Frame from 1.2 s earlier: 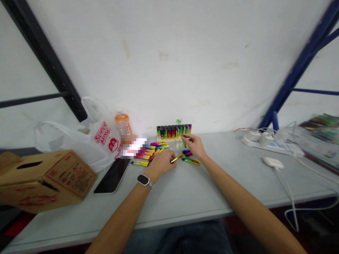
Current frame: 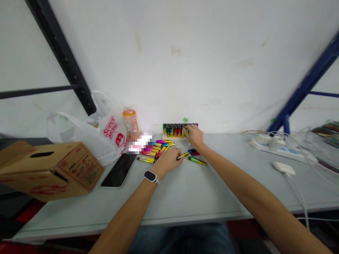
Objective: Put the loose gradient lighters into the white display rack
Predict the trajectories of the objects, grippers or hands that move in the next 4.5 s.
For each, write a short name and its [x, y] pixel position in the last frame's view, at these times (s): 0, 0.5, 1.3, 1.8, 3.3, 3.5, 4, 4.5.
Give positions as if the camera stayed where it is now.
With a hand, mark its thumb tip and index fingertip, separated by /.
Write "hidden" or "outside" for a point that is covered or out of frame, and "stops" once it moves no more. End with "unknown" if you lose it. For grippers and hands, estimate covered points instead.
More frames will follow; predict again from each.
gold gradient lighter: [183, 155] [181, 144] [186, 145] [196, 145] [194, 129] stops
green gradient lighter: [198, 161] [198, 161] [198, 161] [198, 161] [198, 161] [198, 161] [198, 157] [189, 148]
left hand: [181, 158]/[181, 158] [181, 146]/[179, 147] [187, 145]/[180, 133] [191, 147]/[185, 137] [192, 162]/[196, 158] [192, 162]/[196, 159] [190, 159]/[193, 158] [186, 146]/[185, 142]
right hand: [184, 128]/[186, 129] [186, 128]/[187, 129] [185, 138]/[178, 155] [195, 136]/[192, 152] [192, 131]/[191, 128] [192, 130]/[191, 128] [193, 134]/[193, 124] [186, 137]/[185, 152]

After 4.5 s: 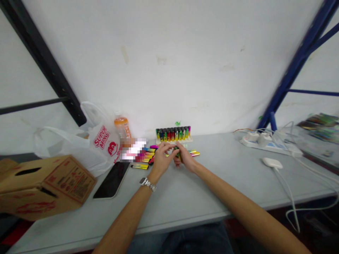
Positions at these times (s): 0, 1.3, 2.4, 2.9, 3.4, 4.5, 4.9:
green gradient lighter: [178, 152] [190, 146] [189, 133] [187, 133] [187, 133] hidden hidden
purple gradient lighter: [192, 155] [192, 155] [192, 155] [189, 156] [177, 143] [178, 145] [173, 136]
left hand: [178, 150]/[176, 146] [179, 153]/[178, 157] [181, 156]/[181, 161] [181, 156]/[180, 161] [171, 148]/[172, 151] [170, 156]/[169, 155] [167, 161]/[164, 160]
right hand: [176, 141]/[177, 156] [185, 141]/[183, 144] [189, 134]/[187, 129] [184, 159]/[186, 156] [174, 138]/[174, 143] [175, 142]/[175, 142] [172, 135]/[174, 133]

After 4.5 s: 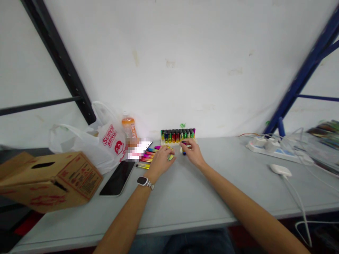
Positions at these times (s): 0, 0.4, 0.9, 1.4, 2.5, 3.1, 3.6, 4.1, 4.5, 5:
purple gradient lighter: [184, 146] [179, 137] stops
light blue gradient lighter: [171, 157] [171, 158] [174, 159] [175, 153] [185, 152] [184, 143] [182, 137] stops
left hand: [175, 157]/[175, 156] [172, 162]/[169, 161] [174, 161]/[170, 161] [180, 155]/[177, 155] [182, 155]/[182, 154] [175, 154]/[175, 155] [174, 154]/[174, 156] [173, 156]/[173, 157] [175, 157]/[173, 157] [178, 156]/[177, 157]
right hand: [181, 143]/[181, 143] [178, 136]/[179, 134] [177, 137]/[178, 136] [177, 150]/[180, 158] [185, 146]/[186, 156] [183, 143]/[184, 143] [182, 137]/[181, 135] [182, 135]/[181, 134] [186, 141]/[182, 133] [182, 157]/[183, 157]

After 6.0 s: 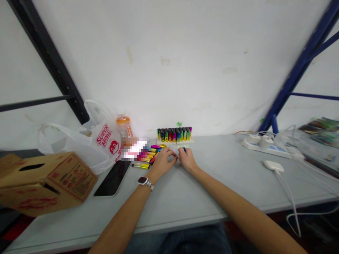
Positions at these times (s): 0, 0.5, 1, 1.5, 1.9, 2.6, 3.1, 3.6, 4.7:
dark blue gradient lighter: [185, 150] [181, 147] [182, 137] [181, 136] [181, 136] [181, 136] [181, 136] [181, 136] hidden
gold gradient lighter: hidden [164, 154] [164, 156] [165, 155] [171, 150] [179, 154] [185, 151] [185, 151] [168, 138]
left hand: [176, 157]/[176, 158] [167, 156]/[167, 155] [166, 157]/[164, 154] [165, 157]/[164, 156] [172, 152]/[172, 153] [179, 152]/[178, 152] [184, 154]/[183, 152] [180, 154]/[179, 153] [155, 157]/[156, 155]
right hand: [178, 148]/[180, 156] [179, 143]/[181, 144] [181, 136]/[180, 134] [184, 136]/[182, 132] [178, 146]/[178, 142] [178, 144]/[174, 157] [186, 145]/[183, 156] [188, 142]/[182, 155] [168, 137]/[166, 137]

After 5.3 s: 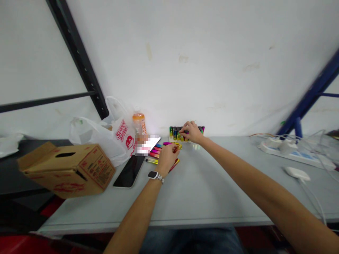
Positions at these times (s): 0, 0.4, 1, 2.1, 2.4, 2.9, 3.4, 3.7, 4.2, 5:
red-orange gradient lighter: [177, 147] [178, 147] [178, 147] [182, 144] [189, 145] [193, 149] [199, 148] [199, 148] [198, 148] [178, 135]
left hand: [178, 151]/[179, 149] [180, 150]/[181, 148] [180, 149]/[179, 149] [184, 148]/[183, 146] [190, 147]/[187, 143] [192, 151]/[189, 150] [188, 149]/[187, 153] [189, 150]/[186, 155] [178, 163]/[178, 158] [178, 160]/[177, 158]
right hand: [181, 134]/[180, 133] [183, 132]/[182, 131] [180, 133]/[179, 133] [185, 133]/[184, 132] [190, 139]/[181, 150] [191, 143]/[190, 144] [200, 140]/[199, 151] [200, 141]/[198, 152] [194, 141]/[194, 143] [177, 133]/[177, 131]

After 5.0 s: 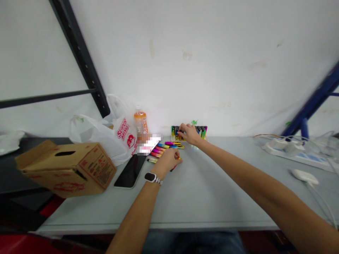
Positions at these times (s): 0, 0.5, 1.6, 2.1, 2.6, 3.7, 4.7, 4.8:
red gradient lighter: [176, 163] [179, 158] [194, 149] [201, 148] [202, 148] [202, 134] stops
blue gradient lighter: [177, 147] [177, 147] [177, 147] [177, 147] [177, 147] [183, 146] [194, 148] [194, 147]
left hand: [180, 160]/[179, 158] [180, 159]/[179, 158] [193, 155]/[189, 155] [193, 156]/[190, 160] [196, 158]/[192, 163] [180, 148]/[183, 147] [197, 148]/[196, 147] [198, 148]/[194, 142]
right hand: [179, 132]/[179, 131] [181, 132]/[181, 132] [193, 142]/[195, 147] [202, 138]/[199, 151] [203, 140]/[201, 150] [203, 135]/[201, 134] [202, 133]/[199, 131] [201, 135]/[199, 129]

